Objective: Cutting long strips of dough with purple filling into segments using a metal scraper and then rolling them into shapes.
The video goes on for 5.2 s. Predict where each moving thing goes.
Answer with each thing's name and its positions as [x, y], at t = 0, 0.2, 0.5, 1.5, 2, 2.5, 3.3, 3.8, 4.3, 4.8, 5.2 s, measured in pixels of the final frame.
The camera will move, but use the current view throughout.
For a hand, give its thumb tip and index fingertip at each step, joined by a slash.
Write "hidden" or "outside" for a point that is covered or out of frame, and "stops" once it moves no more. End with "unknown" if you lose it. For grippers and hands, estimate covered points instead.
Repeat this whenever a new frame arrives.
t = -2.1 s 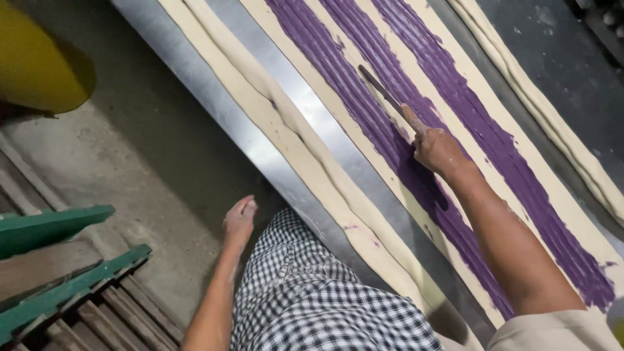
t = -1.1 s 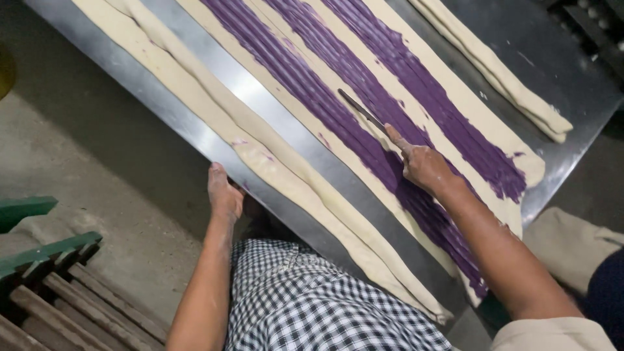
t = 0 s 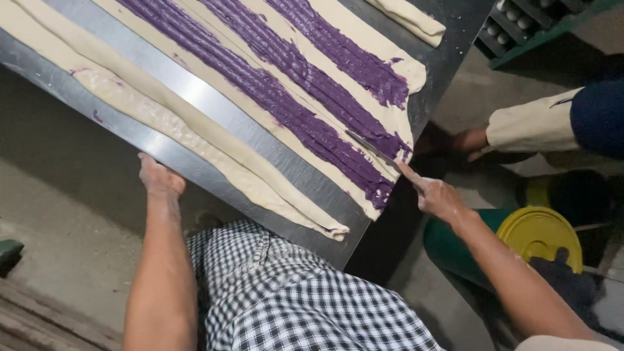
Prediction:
long metal knife: [378, 153] [392, 162] [400, 151] [409, 123] [421, 112] [423, 111] [420, 108] [414, 104] [431, 118] [506, 143] [442, 111]
dough strip with purple filling: [258, 88] [258, 88] [258, 88] [258, 88] [258, 88] [258, 88] [258, 88] [293, 84] [280, 86] [292, 86] [293, 88]
left hand: [140, 150]/[160, 136] [144, 156]/[163, 141] [178, 178]/[194, 168] [404, 168]/[402, 164] [417, 140]/[411, 137] [406, 127]/[404, 131] [393, 123]/[396, 127] [456, 139]/[456, 134] [434, 128]/[429, 127] [445, 127]/[445, 127] [450, 134]/[449, 137]
right hand: [425, 195]/[401, 161] [431, 201]/[415, 171] [435, 190]/[422, 161] [439, 163]/[428, 128] [446, 146]/[441, 113] [453, 144]/[446, 114] [455, 140]/[444, 111] [442, 142]/[438, 105] [467, 153]/[454, 121] [541, 182]/[527, 149] [479, 149]/[467, 116]

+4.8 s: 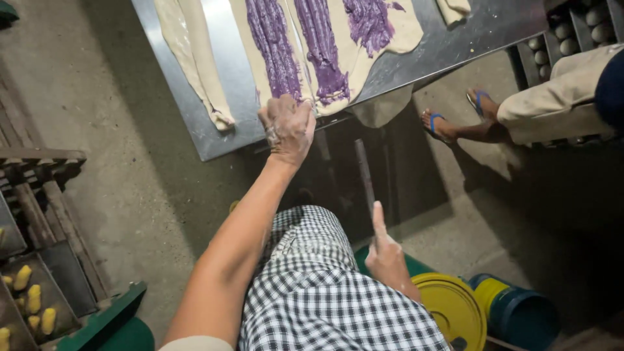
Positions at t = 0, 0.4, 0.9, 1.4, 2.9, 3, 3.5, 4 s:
long metal knife: [368, 183] [321, 101] [327, 126] [429, 52] outside outside outside outside
dough strip with purple filling: [275, 51] [276, 52] [266, 44] outside stops
left hand: [310, 112]/[309, 110] [312, 123]/[308, 123] [307, 125]/[305, 126] [259, 145]/[261, 120] [54, 66]/[54, 66] [47, 49]/[46, 50] outside outside
right hand: [374, 243]/[380, 201] [340, 168]/[341, 123] [350, 187]/[345, 137] [402, 102]/[411, 88] outside outside outside outside

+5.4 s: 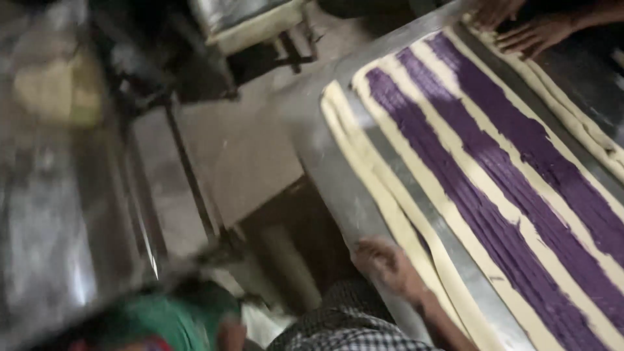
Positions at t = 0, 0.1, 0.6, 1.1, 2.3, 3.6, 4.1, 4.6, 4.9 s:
dough strip with purple filling: [478, 216] [478, 216] [473, 270] [436, 227] [445, 218] [436, 200] [410, 197] [403, 190] [393, 180]
left hand: [235, 280]/[231, 273] [242, 230]/[237, 224] [367, 124]/[363, 120] [359, 131]/[358, 126] [342, 141]/[356, 136] [349, 164]/[369, 151] [360, 175]/[377, 165] [361, 167]/[377, 155] [344, 163]/[371, 144]
right hand: [370, 255]/[362, 242] [374, 232]/[367, 219] [414, 208]/[412, 196] [385, 138]/[382, 126] [359, 151]/[361, 135] [377, 167]/[374, 146] [381, 165]/[380, 146] [384, 166]/[378, 151] [381, 162]/[377, 145]

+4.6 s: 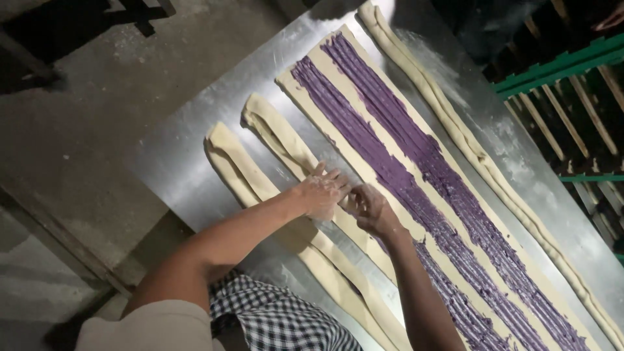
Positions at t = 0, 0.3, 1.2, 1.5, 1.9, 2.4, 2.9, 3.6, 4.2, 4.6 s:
dough strip with purple filling: [380, 239] [373, 233] [371, 217] [367, 214] [362, 211] [367, 214] [371, 216] [373, 211] [373, 219] [379, 224]
left hand: [332, 206]/[347, 188] [318, 211]/[344, 183] [333, 205]/[359, 188] [334, 205]/[360, 184] [332, 206]/[360, 183] [339, 203]/[361, 188] [343, 206]/[369, 188] [345, 206]/[364, 194] [350, 216]/[368, 200] [352, 214]/[371, 201]
right hand: [362, 214]/[355, 197] [360, 211]/[354, 191] [373, 215]/[369, 195] [370, 211]/[366, 193] [368, 215]/[368, 193] [380, 221]/[375, 201] [391, 225]/[383, 207] [390, 216]/[384, 199] [391, 222]/[383, 204] [393, 227]/[388, 212]

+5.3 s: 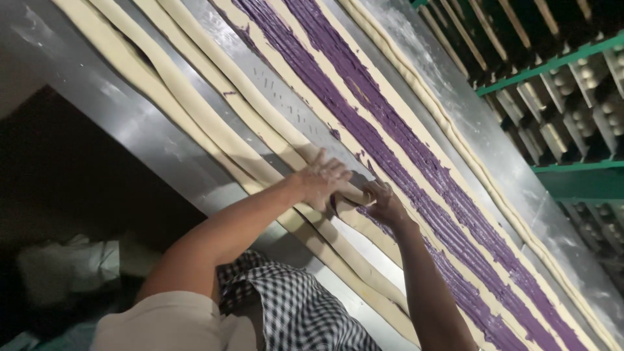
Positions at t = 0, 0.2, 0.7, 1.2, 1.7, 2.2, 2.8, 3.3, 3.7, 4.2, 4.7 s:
dough strip with purple filling: [351, 198] [351, 203] [354, 194] [357, 195] [358, 199] [358, 201] [361, 198] [360, 202] [359, 207] [363, 205] [364, 203]
left hand: [323, 205]/[351, 173] [331, 215]/[349, 184] [332, 190]/[347, 175] [331, 212]/[355, 176] [334, 199]/[351, 183] [335, 204]/[348, 189] [333, 204]/[354, 182] [332, 208]/[356, 185] [331, 208]/[356, 189] [335, 206]/[351, 193] [339, 216]/[363, 191]
right hand: [365, 204]/[364, 190] [361, 199]/[363, 185] [361, 196]/[366, 182] [364, 192]/[368, 183] [375, 195]/[365, 185] [364, 197]/[362, 188] [368, 195]/[366, 183] [371, 202]/[369, 189] [374, 214]/[366, 191] [387, 202]/[372, 185] [381, 195]/[373, 187]

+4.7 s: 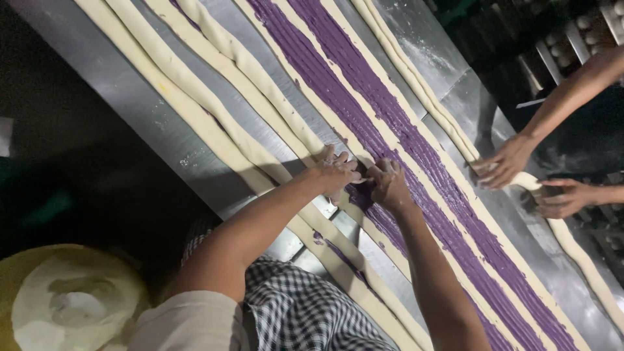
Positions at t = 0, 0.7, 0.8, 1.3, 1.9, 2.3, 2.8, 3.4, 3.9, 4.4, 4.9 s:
dough strip with purple filling: [359, 191] [361, 199] [362, 201] [370, 203] [373, 208] [381, 222] [387, 234] [384, 231] [392, 235] [396, 240] [403, 242]
left hand: [333, 205]/[358, 179] [337, 212]/[357, 185] [337, 211]/[357, 186] [336, 218]/[364, 176] [347, 227]/[372, 191] [353, 239]/[379, 205] [353, 248]/[376, 219] [352, 246]/[375, 216] [360, 251]/[386, 221] [364, 253]/[385, 227] [368, 259]/[391, 232]
right hand: [376, 184]/[368, 175] [371, 194]/[368, 181] [375, 194]/[370, 182] [390, 216]/[380, 190] [381, 219]/[381, 195] [394, 233]/[391, 207] [404, 240]/[394, 221] [395, 240]/[393, 217] [403, 235]/[397, 220] [406, 238]/[402, 224] [413, 241]/[408, 230]

